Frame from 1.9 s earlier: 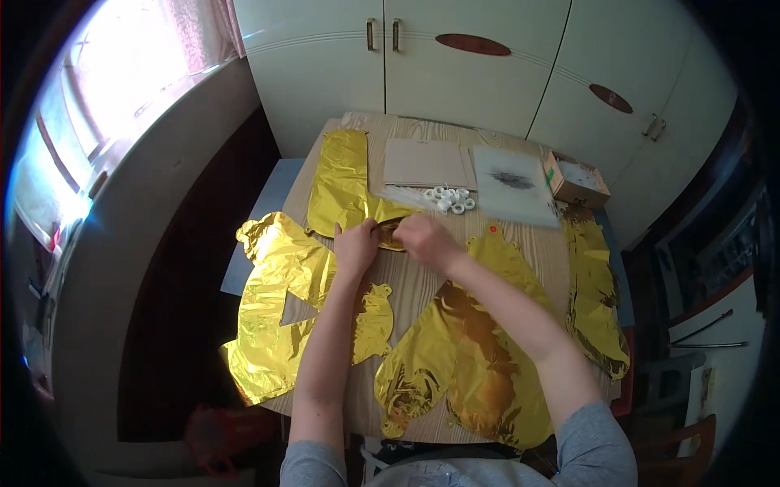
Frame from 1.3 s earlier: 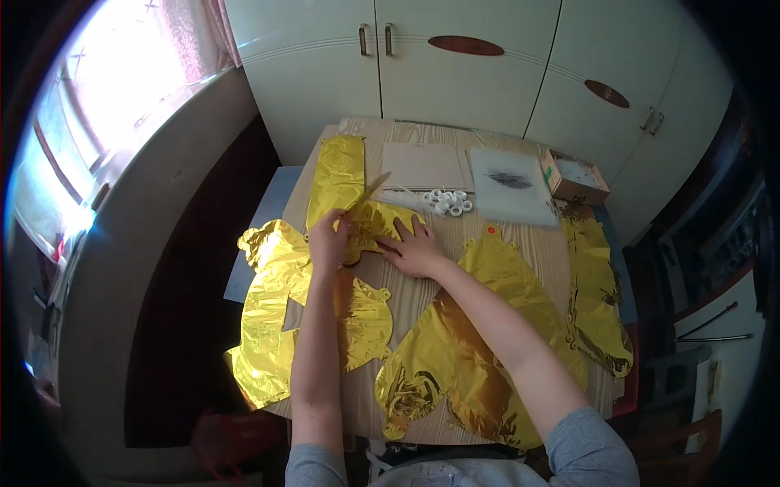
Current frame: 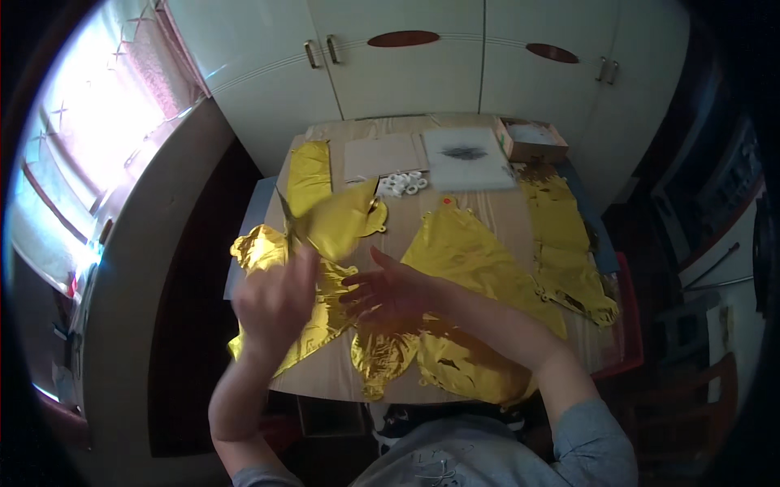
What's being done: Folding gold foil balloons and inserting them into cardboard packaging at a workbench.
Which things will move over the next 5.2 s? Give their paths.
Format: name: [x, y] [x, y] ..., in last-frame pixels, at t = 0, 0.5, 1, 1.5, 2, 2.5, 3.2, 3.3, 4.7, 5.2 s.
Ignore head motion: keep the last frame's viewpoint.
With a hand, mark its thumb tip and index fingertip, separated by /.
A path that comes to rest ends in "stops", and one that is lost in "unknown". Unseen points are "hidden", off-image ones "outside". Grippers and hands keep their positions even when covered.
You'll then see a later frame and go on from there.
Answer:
gold foil L-shaped balloon: [327, 225] [426, 333] [456, 302] [456, 309] [456, 316] [455, 322] [462, 321] [461, 322] [464, 327] [461, 329]
left hand: [298, 260]/[298, 255] [476, 432]/[491, 422] [500, 384]/[510, 370] [510, 395]/[516, 382] [450, 303]/[446, 266] unknown
right hand: [368, 252]/[340, 281] [410, 282]/[402, 279] [459, 240]/[464, 225] [471, 252]/[468, 240] [473, 249]/[470, 248] [474, 252]/[472, 251] [502, 299]/[503, 285] [498, 327]/[502, 320] [500, 308]/[491, 287] [484, 302]/[480, 277]

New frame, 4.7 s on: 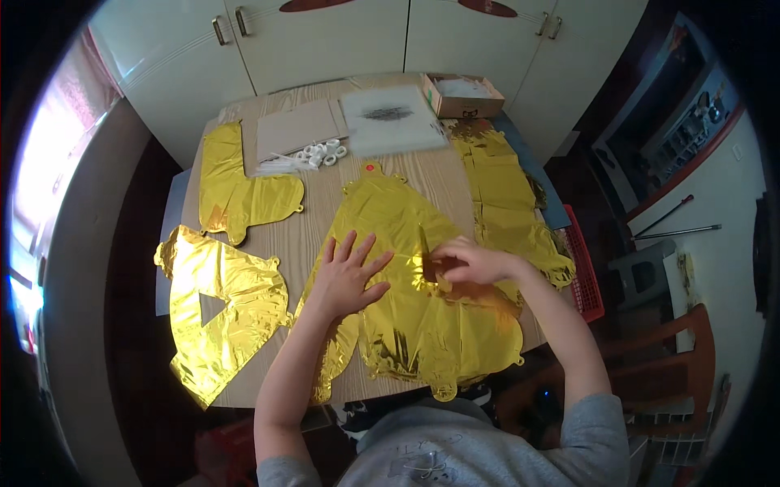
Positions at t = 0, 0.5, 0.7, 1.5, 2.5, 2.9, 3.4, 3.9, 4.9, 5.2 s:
gold foil L-shaped balloon: [408, 304] [406, 306] [407, 307] [410, 308] [420, 310] [419, 312] [405, 314] [401, 316] stops
gold foil letter balloon: hidden hidden hidden hidden hidden hidden [473, 343] [473, 343] [473, 343] [461, 362]
right hand: [445, 279]/[433, 256] [426, 274]/[418, 246] [423, 281]/[415, 232] [424, 293]/[415, 225] [514, 369]/[515, 366] [486, 364]/[490, 363] [414, 376]/[414, 369] [408, 383]/[405, 376] [406, 393]/[402, 380] [448, 350]/[440, 329]

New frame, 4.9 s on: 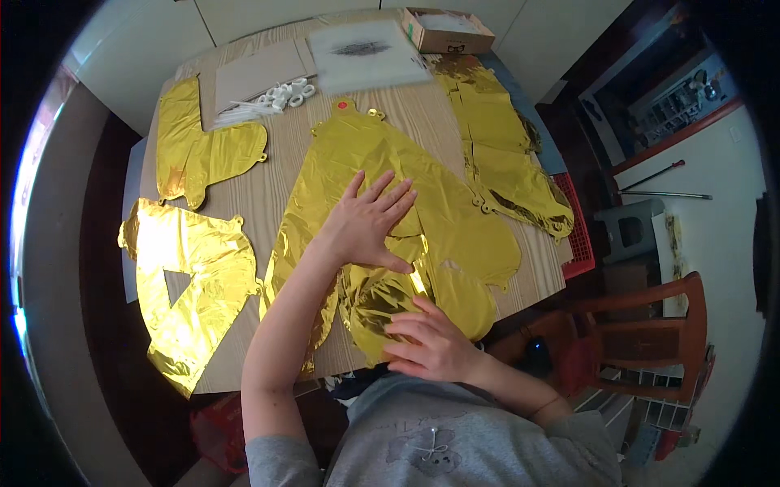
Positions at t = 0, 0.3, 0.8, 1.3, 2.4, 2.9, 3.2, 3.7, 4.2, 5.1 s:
gold foil L-shaped balloon: [384, 278] [386, 280] [385, 279] [384, 280] hidden [387, 276] [384, 277] [385, 279] [387, 280] [393, 304]
gold foil letter balloon: [468, 304] [456, 323] [456, 312] [452, 308] [463, 308] [420, 311] [417, 321] [423, 325] [419, 326] hidden
right hand: [397, 362]/[391, 348] [441, 310]/[431, 286] [442, 329]/[423, 295] [439, 331]/[425, 283] [493, 338]/[499, 332] [440, 356]/[445, 349] [442, 347]/[439, 333] [437, 318]/[438, 281] [436, 322]/[434, 283] [432, 321]/[426, 263]

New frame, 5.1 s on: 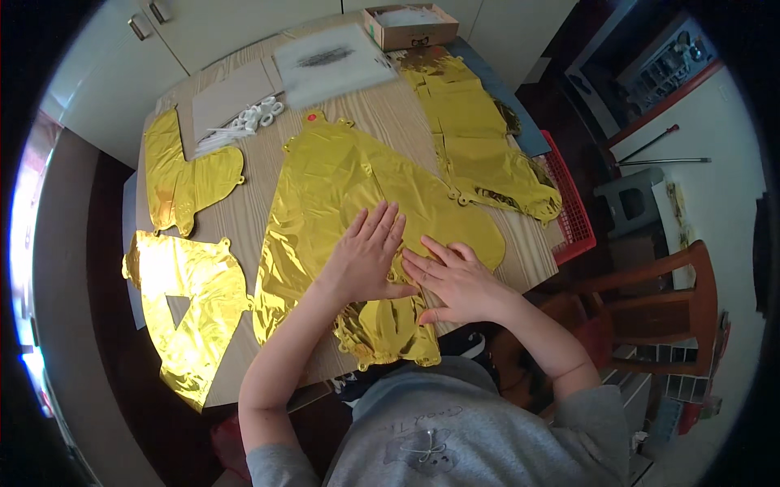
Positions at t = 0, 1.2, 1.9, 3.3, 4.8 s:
left hand: [414, 289]/[398, 215] [415, 294]/[400, 214] [415, 293]/[400, 215] [411, 296]/[402, 215] [405, 261]/[404, 215]
right hand: [421, 320]/[409, 263] [443, 342]/[435, 339] [431, 309]/[426, 296] [437, 333]/[423, 300] [438, 344]/[427, 334]

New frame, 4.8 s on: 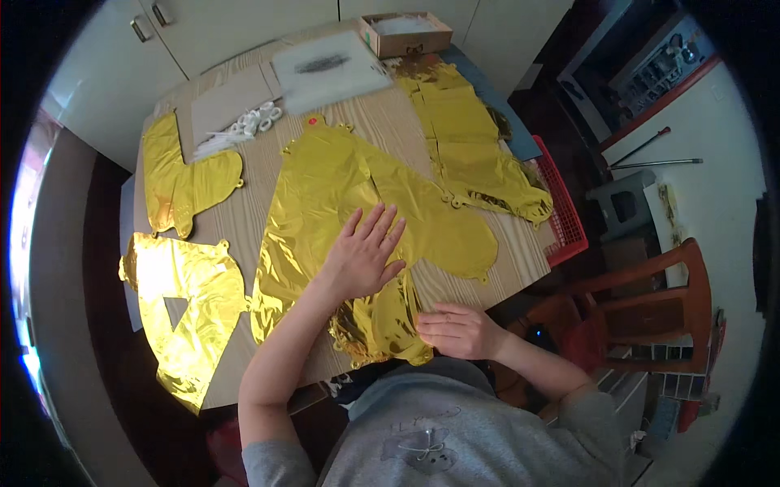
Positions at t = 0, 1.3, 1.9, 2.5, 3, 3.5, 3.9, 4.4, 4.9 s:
gold foil L-shaped balloon: [375, 304] [365, 293] [361, 280] [343, 271] [344, 266] [349, 274] [349, 277] [351, 282] [348, 273]
large gold foil V-shaped balloon: [360, 183] [352, 182] [356, 180] [348, 196] [349, 199] [348, 205] [345, 205] [346, 205] [346, 215]
left hand: [400, 263]/[400, 219] [391, 255]/[378, 209] [365, 244]/[355, 204] [341, 211]/[331, 207] [339, 208]/[335, 204] [363, 209]/[354, 204] [350, 222]/[338, 218] [352, 227]/[341, 223] [356, 191]/[341, 185]
right hand: [433, 344]/[423, 334] [455, 258]/[471, 218] [470, 259]/[476, 225] [355, 343]/[337, 331] [427, 237]/[429, 206] [391, 259]/[386, 224] [400, 255]/[388, 229] [402, 263]/[390, 237] [404, 267]/[393, 241]

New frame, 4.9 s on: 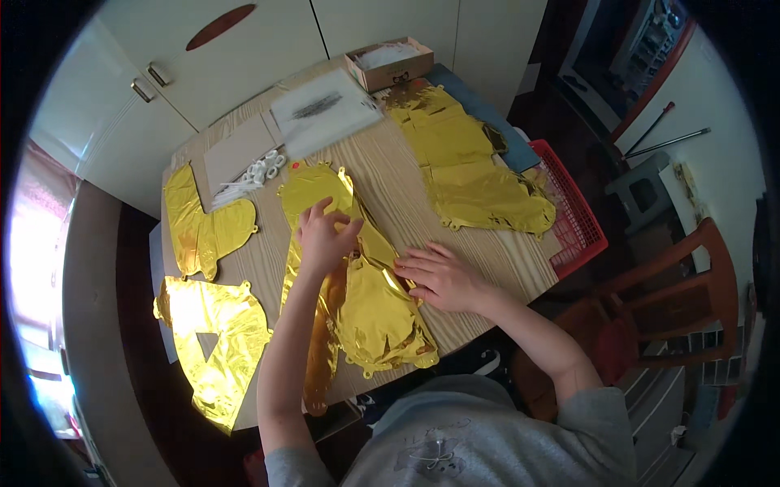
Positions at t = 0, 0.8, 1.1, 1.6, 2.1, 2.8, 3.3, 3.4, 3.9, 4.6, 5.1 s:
gold foil L-shaped balloon: [360, 302] [360, 295] [361, 299] [361, 298] [362, 293] [364, 297] [363, 297] [365, 296] [365, 297] [365, 292] [373, 312]
left hand: [359, 225]/[346, 221] [365, 213]/[349, 213] [371, 223]/[353, 222] [374, 228]/[353, 227] [362, 198]/[351, 196] [389, 253]/[371, 210] [394, 258]/[359, 189] [393, 258]/[358, 189] [395, 244]/[356, 182] [369, 205]/[359, 179] [398, 260]/[390, 240]
right hand: [411, 293]/[398, 269] [413, 287]/[403, 262] [412, 304]/[399, 287] [426, 304]/[415, 288] [427, 303]/[416, 290] [428, 303]/[418, 290] [416, 278]/[403, 268] [414, 276]/[400, 267] [438, 300]/[418, 295] [440, 310]/[427, 304] [439, 311]/[427, 305]

